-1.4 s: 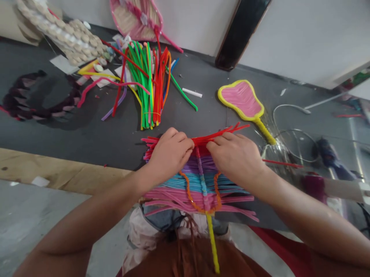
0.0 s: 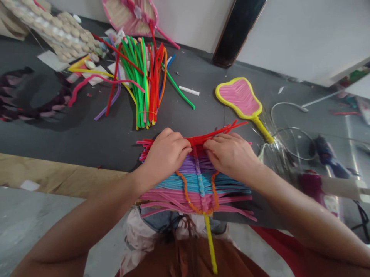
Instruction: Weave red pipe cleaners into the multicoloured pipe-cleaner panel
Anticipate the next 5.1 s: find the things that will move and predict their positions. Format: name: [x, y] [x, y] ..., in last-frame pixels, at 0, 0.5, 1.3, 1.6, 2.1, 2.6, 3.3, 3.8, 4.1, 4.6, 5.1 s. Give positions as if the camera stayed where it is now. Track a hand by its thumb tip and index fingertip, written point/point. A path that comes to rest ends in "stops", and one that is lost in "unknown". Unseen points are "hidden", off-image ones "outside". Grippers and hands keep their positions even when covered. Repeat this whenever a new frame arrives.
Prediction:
left hand: [191, 146]/[189, 150] [188, 144]/[186, 148] [185, 145]/[185, 146] [185, 145]/[184, 146] [187, 146]/[184, 146] [184, 145]/[184, 147] [179, 140]/[186, 140] [180, 146]/[188, 146] [181, 149]/[188, 146] [176, 148]/[184, 147] [174, 149]/[179, 147]
right hand: [209, 149]/[207, 150] [207, 148]/[203, 148] [207, 146]/[201, 148] [203, 146]/[199, 146] [204, 147]/[202, 148] [208, 146]/[205, 147] [209, 146]/[207, 146] [222, 151]/[212, 144] [221, 154]/[216, 155] [233, 159]/[223, 153] [247, 152]/[230, 124]

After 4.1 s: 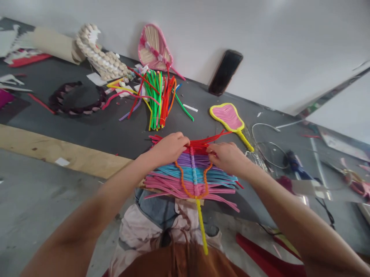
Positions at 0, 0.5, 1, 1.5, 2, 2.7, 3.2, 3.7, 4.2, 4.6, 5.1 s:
red pipe cleaner: [195, 142] [195, 141] [199, 139] [187, 141] [177, 137] [182, 140] [191, 142] stops
left hand: [182, 147]/[188, 147] [178, 147]/[184, 148] [176, 147]/[180, 147] [174, 145]/[173, 147] [174, 139]/[170, 130] [183, 141]/[184, 139] [184, 145]/[190, 144] [184, 146]/[189, 142] [182, 147]/[189, 145] [187, 146]/[187, 145] [187, 142]/[181, 144]
right hand: [212, 154]/[209, 156] [222, 159]/[214, 155] [226, 144]/[218, 129] [194, 155]/[188, 150] [195, 154]/[192, 156] [201, 153]/[195, 152] [202, 150]/[196, 151] [201, 150]/[199, 140] [196, 147]/[194, 139] [196, 142]/[194, 144] [194, 140]/[196, 144]

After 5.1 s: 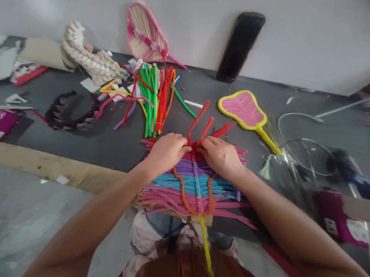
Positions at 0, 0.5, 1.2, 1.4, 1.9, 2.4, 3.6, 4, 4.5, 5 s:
left hand: [189, 148]/[184, 150] [190, 144]/[188, 148] [191, 142]/[191, 144] [191, 142]/[190, 146] [190, 143]/[188, 148] [188, 146]/[187, 147] [193, 141]/[186, 149] [193, 143]/[185, 151] [193, 143]/[183, 152] [191, 144]/[184, 154]
right hand: [198, 146]/[201, 149] [195, 144]/[197, 147] [198, 146]/[198, 148] [198, 145]/[197, 148] [200, 144]/[199, 147] [200, 146]/[202, 151] [200, 145]/[194, 145] [213, 184]/[205, 168] [213, 183]/[202, 171] [190, 141]/[188, 137]

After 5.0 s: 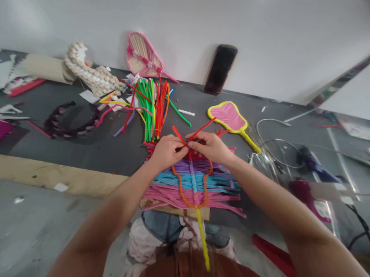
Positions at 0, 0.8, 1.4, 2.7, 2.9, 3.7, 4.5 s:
yellow-rimmed pink fan: [230, 117] [224, 114] [223, 113] [229, 111] [228, 116] [220, 123] [210, 134]
left hand: [187, 147]/[181, 157] [185, 143]/[181, 153] [186, 143]/[181, 152] [220, 113]/[221, 117] [218, 116]/[220, 120] [215, 126]/[219, 124] [221, 149]/[219, 123]
right hand: [186, 144]/[184, 141] [232, 117]/[225, 117] [224, 118]/[223, 121] [236, 114]/[225, 115] [235, 115]/[226, 117] [225, 124]/[220, 125] [219, 135]/[213, 138]

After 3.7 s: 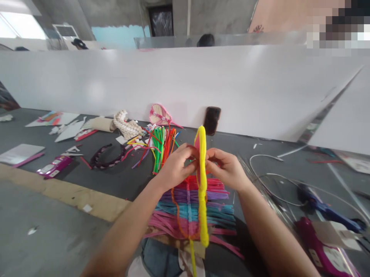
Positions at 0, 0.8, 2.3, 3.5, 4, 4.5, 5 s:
multicoloured pipe-cleaner panel: [190, 209] [190, 209] [190, 209] [190, 209] [194, 212] [196, 216] [196, 217]
yellow-rimmed pink fan: [202, 160] [195, 167] [194, 162] [224, 128] [221, 144] stops
red pipe cleaner: hidden hidden hidden [187, 177] [183, 174] [185, 172] [186, 168]
left hand: [199, 162]/[202, 161] [200, 177]/[199, 161] [190, 162]/[189, 156] [173, 166]/[173, 165] [191, 191]/[194, 188] [183, 177]/[186, 182] [183, 177]/[187, 180]
right hand: [202, 161]/[202, 162] [202, 168]/[199, 170] [199, 164]/[196, 166] [232, 148]/[232, 137] [199, 175]/[192, 176] [197, 178]/[197, 182] [199, 179]/[195, 179]

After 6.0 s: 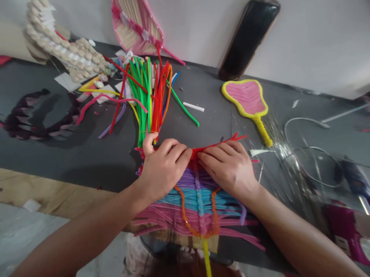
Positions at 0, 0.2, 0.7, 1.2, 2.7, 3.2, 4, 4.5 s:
multicoloured pipe-cleaner panel: [199, 195] [199, 194] [199, 195] [199, 196] [198, 194] [195, 187] [199, 195] [196, 201]
left hand: [185, 154]/[193, 153] [185, 154]/[193, 152] [189, 157]/[195, 156] [188, 162]/[195, 160] [180, 170]/[187, 157] [184, 152]/[188, 139] [205, 175]/[203, 162] [205, 197]/[196, 166]
right hand: [202, 157]/[200, 157] [201, 156]/[200, 156] [203, 156]/[198, 155] [210, 159]/[202, 159] [194, 182]/[198, 150] [194, 178]/[197, 149] [310, 141]/[287, 119] [281, 137]/[247, 132]

